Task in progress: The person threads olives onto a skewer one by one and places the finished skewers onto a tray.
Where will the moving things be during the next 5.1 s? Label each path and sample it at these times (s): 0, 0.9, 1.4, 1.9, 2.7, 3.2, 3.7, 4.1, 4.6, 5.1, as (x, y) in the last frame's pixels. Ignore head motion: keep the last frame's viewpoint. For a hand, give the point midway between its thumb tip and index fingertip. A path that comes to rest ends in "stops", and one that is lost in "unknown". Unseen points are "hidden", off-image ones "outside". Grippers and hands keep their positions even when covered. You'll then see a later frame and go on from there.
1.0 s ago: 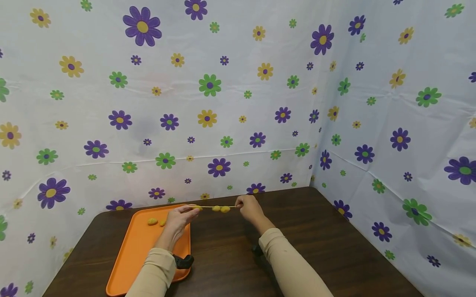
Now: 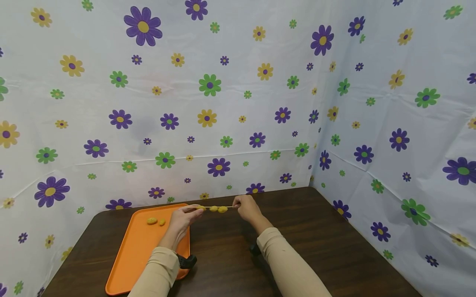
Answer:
green olive: (201, 208) (202, 209) (206, 204) (212, 203) (210, 207) stops
green olive: (152, 220) (152, 220) (152, 220) (152, 220) (155, 217) (170, 212) (182, 210) (185, 211) (187, 210) (190, 211)
left hand: (200, 210) (200, 209) (185, 204) unknown

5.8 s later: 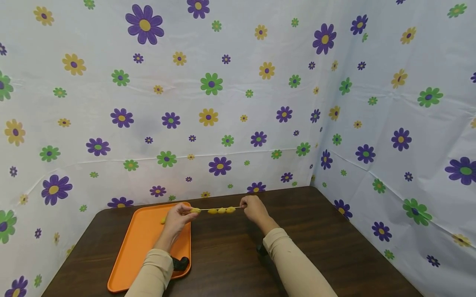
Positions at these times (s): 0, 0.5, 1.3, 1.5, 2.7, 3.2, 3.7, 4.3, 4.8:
left hand: (193, 213) (195, 215) (196, 217) (196, 217) (194, 215) (178, 215) (162, 217) (164, 225) (169, 222)

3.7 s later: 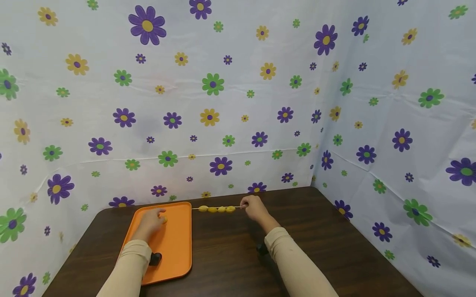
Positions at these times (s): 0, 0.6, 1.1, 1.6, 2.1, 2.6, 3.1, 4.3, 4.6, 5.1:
wooden skewer with olives: (218, 209) (218, 210) (218, 210) (217, 211) (216, 212) (214, 213) (214, 213) (208, 212) (202, 215) (195, 216)
green olive: (213, 210) (212, 211) (212, 211) (211, 212) (208, 214) (208, 215) (208, 215) (203, 213) (197, 217) (189, 217)
green olive: (203, 209) (202, 210) (203, 210) (201, 212) (199, 213) (198, 213) (198, 215) (193, 213) (187, 216) (180, 217)
green olive: (164, 220) (165, 223) (171, 219) (178, 218) (182, 215) (183, 216) (186, 216) (183, 213) (176, 217) (170, 216)
left hand: (163, 217) (165, 225) (170, 221) (178, 219) (178, 216) (180, 216) (183, 216) (177, 217) (169, 218) (160, 220)
right hand: (243, 209) (242, 210) (243, 211) (241, 211) (239, 212) (239, 213) (239, 213) (234, 213) (229, 215) (220, 216)

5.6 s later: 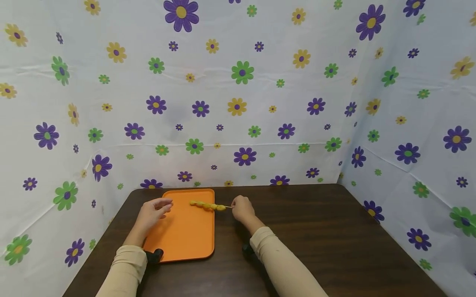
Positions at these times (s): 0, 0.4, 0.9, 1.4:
wooden skewer with olives: (211, 206) (206, 204) (195, 211) (191, 220)
green olive: (207, 205) (202, 203) (194, 208) (194, 210)
right hand: (231, 210) (219, 212) (199, 226) (184, 234)

